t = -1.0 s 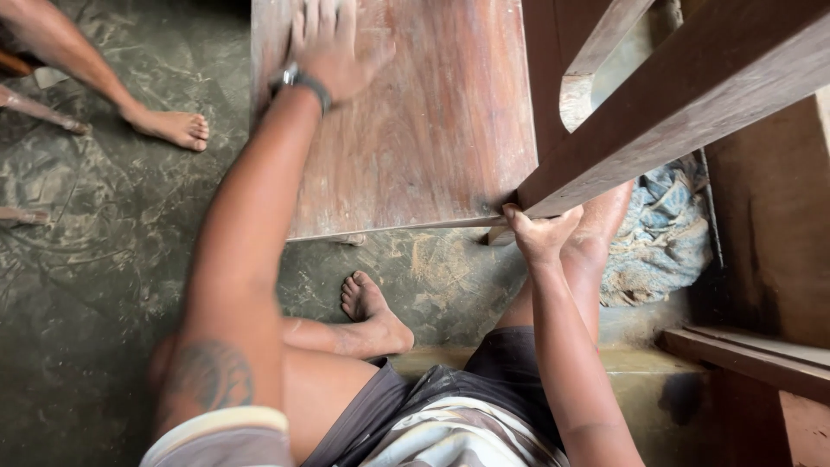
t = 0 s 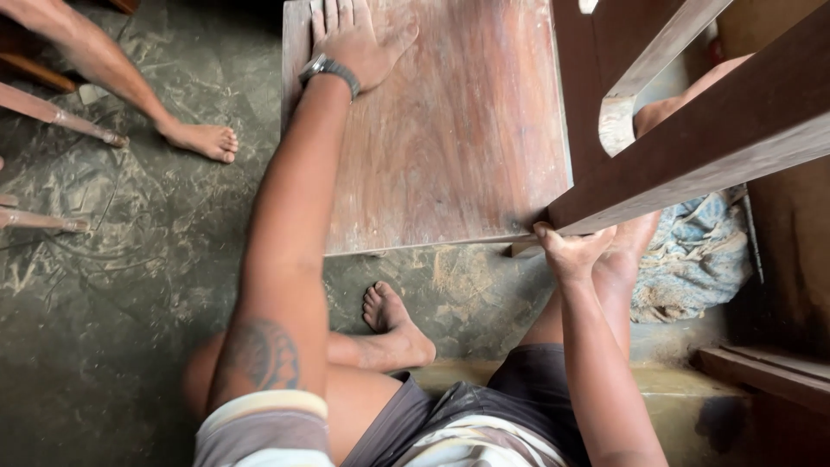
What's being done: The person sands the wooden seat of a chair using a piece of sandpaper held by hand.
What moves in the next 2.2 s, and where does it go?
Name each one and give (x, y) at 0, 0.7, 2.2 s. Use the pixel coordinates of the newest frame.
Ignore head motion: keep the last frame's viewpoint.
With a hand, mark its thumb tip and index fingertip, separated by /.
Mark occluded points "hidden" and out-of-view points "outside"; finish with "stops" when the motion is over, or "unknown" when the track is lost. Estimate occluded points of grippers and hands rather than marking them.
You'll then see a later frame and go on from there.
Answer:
small piece of sandpaper: hidden (312, 169) (344, 59)
left hand: (415, 33)/outside (386, 230)/(346, 153) (431, 74)/(375, 33)
right hand: (539, 218)/(591, 184) (529, 211)/(570, 193) (535, 231)/(576, 206)

